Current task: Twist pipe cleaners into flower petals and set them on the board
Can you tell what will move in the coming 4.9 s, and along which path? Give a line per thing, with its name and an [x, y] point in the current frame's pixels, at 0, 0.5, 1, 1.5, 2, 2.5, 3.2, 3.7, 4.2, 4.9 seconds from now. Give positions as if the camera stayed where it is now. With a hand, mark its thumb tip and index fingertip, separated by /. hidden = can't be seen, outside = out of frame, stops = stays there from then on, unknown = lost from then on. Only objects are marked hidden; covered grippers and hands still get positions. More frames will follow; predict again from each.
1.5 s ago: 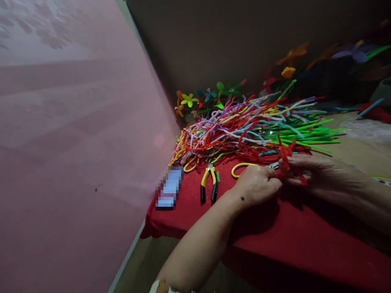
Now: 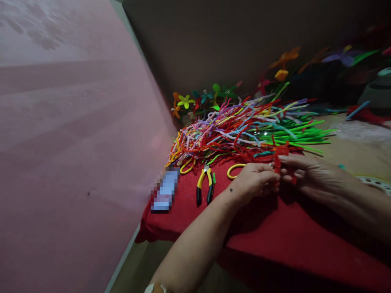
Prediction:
red pipe cleaner petal: [280, 161] [280, 159] [281, 162] [280, 162] [270, 152] [269, 155] [272, 156] [268, 158] [275, 161] [277, 164]
left hand: [280, 179]/[276, 185] [278, 160]/[273, 164] [282, 164]/[276, 168] [282, 163]/[277, 168] [272, 159]/[267, 160] [278, 165]/[266, 163] [282, 168]/[273, 161] [272, 169]/[269, 166] [280, 174]/[280, 169] [277, 170]/[277, 174]
right hand: [274, 160]/[277, 161] [277, 155]/[278, 161] [281, 153]/[282, 160] [282, 150]/[282, 156] [273, 161]/[277, 165] [279, 157]/[279, 157] [276, 162]/[276, 167] [276, 162]/[278, 175] [270, 168]/[279, 178] [281, 152]/[286, 162]

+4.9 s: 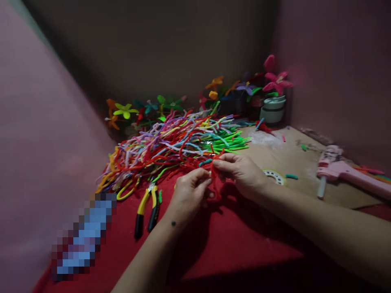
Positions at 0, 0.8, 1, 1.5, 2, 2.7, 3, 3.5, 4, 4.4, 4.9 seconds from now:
red pipe cleaner petal: [214, 173] [214, 173] [212, 174] [213, 178] [207, 182] [206, 185] [208, 185] [209, 184] [212, 179] [212, 177] [212, 174]
left hand: [215, 179]/[216, 182] [213, 177]/[215, 175] [217, 180]/[214, 187] [217, 185]/[213, 196] [212, 189]/[210, 200] [212, 190]/[209, 199] [215, 189]/[211, 200] [216, 186]/[214, 197] [217, 186]/[217, 192] [217, 184]/[216, 192] [211, 176]/[213, 184]
right hand: [215, 162]/[221, 170] [215, 165]/[219, 167] [213, 166]/[217, 168] [213, 165]/[221, 170] [211, 174]/[214, 175] [209, 171]/[216, 182] [209, 173]/[217, 180] [209, 175]/[214, 180] [210, 172]/[217, 178] [210, 173]/[215, 180] [213, 167]/[215, 176]

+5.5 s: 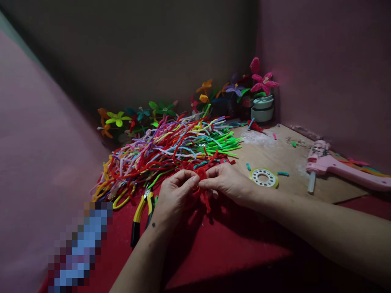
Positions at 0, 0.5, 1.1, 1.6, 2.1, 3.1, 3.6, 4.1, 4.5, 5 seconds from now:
red pipe cleaner petal: [203, 183] [202, 181] [201, 176] [201, 177] [200, 176] [199, 194] [202, 203] [205, 177] [204, 181] [197, 184]
left hand: [199, 177]/[199, 181] [201, 179]/[198, 186] [203, 180]/[203, 188] [202, 185]/[201, 187] [201, 184]/[199, 185] [198, 177]/[198, 183] [201, 180]/[198, 190] [206, 185]/[201, 192] [200, 184]/[199, 189] [200, 180]/[200, 177]
right hand: [200, 185]/[209, 191] [202, 182]/[206, 188] [204, 184]/[200, 185] [207, 182]/[204, 186] [203, 184]/[201, 183] [200, 196]/[203, 206] [198, 200]/[205, 205] [202, 176]/[210, 181] [202, 182]/[213, 185] [200, 190]/[210, 196]

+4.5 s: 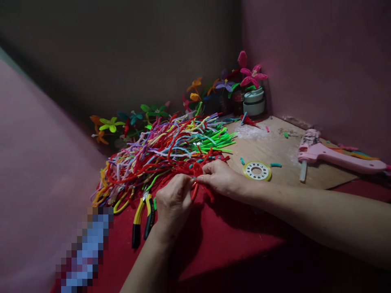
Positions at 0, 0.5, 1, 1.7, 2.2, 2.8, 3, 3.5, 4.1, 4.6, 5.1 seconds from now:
red pipe cleaner petal: [198, 179] [191, 183] [193, 186] [196, 198] [195, 197] [195, 195] [196, 193] [196, 180] [194, 177] [201, 165] [206, 165]
left hand: [194, 183]/[194, 188] [193, 179]/[195, 175] [195, 176]/[195, 181] [191, 176]/[187, 180] [192, 176]/[190, 180] [196, 179]/[196, 187] [195, 178]/[194, 182] [196, 178]/[194, 180] [198, 178]/[195, 180] [194, 174]/[196, 180] [213, 179]/[209, 185]
right hand: [197, 180]/[207, 183] [194, 189]/[204, 194] [195, 191]/[202, 192] [193, 197]/[204, 196] [193, 196]/[205, 198] [198, 191]/[206, 193] [197, 192]/[206, 196] [199, 182]/[204, 185] [201, 186]/[203, 191] [198, 165]/[207, 173] [202, 165]/[208, 173]

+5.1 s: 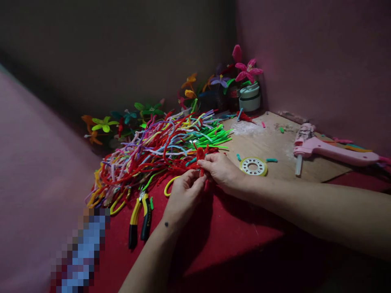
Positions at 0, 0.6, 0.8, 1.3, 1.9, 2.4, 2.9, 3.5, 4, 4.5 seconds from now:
red pipe cleaner petal: [201, 163] [202, 161] [202, 160] [203, 158] [204, 160] [204, 155] [199, 155] [198, 158] [195, 173] [195, 162]
scissors with yellow and red handles: [180, 184] [180, 184] [180, 184] [180, 184] [180, 184] [177, 199] [174, 192] [185, 189] [176, 193] [173, 196]
left hand: [208, 177]/[205, 182] [203, 178]/[206, 181] [208, 176]/[204, 179] [201, 176]/[199, 176] [174, 187]/[174, 190] [169, 206]/[176, 199] [171, 190]/[177, 173] [185, 188]/[191, 172] [171, 193]/[175, 192] [196, 172]/[198, 175]
right hand: [197, 162]/[204, 170] [197, 157]/[203, 167] [198, 156]/[204, 167] [198, 155]/[206, 165] [196, 157]/[206, 166] [198, 153]/[201, 155] [197, 153]/[200, 152] [196, 163]/[197, 159] [195, 171]/[198, 171] [192, 167]/[191, 168]

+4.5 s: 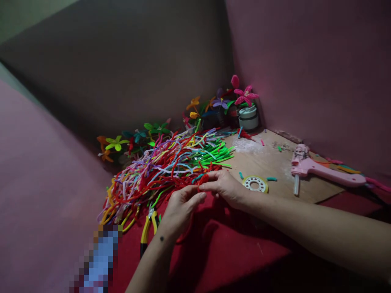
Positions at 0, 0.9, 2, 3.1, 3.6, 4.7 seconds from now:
red pipe cleaner petal: [202, 181] [205, 179] [187, 154] [244, 154] stops
long red pipe cleaner: hidden hidden hidden [162, 169] [129, 173] [201, 182]
left hand: [204, 193]/[205, 194] [210, 191]/[212, 197] [193, 163]/[193, 166] [165, 168]/[165, 171] [115, 174]/[118, 177] [185, 171]/[184, 174]
right hand: [201, 188]/[199, 189] [201, 176]/[200, 185] [201, 196]/[205, 205] [202, 216]/[200, 222] [197, 204]/[187, 186] [210, 173]/[204, 162]

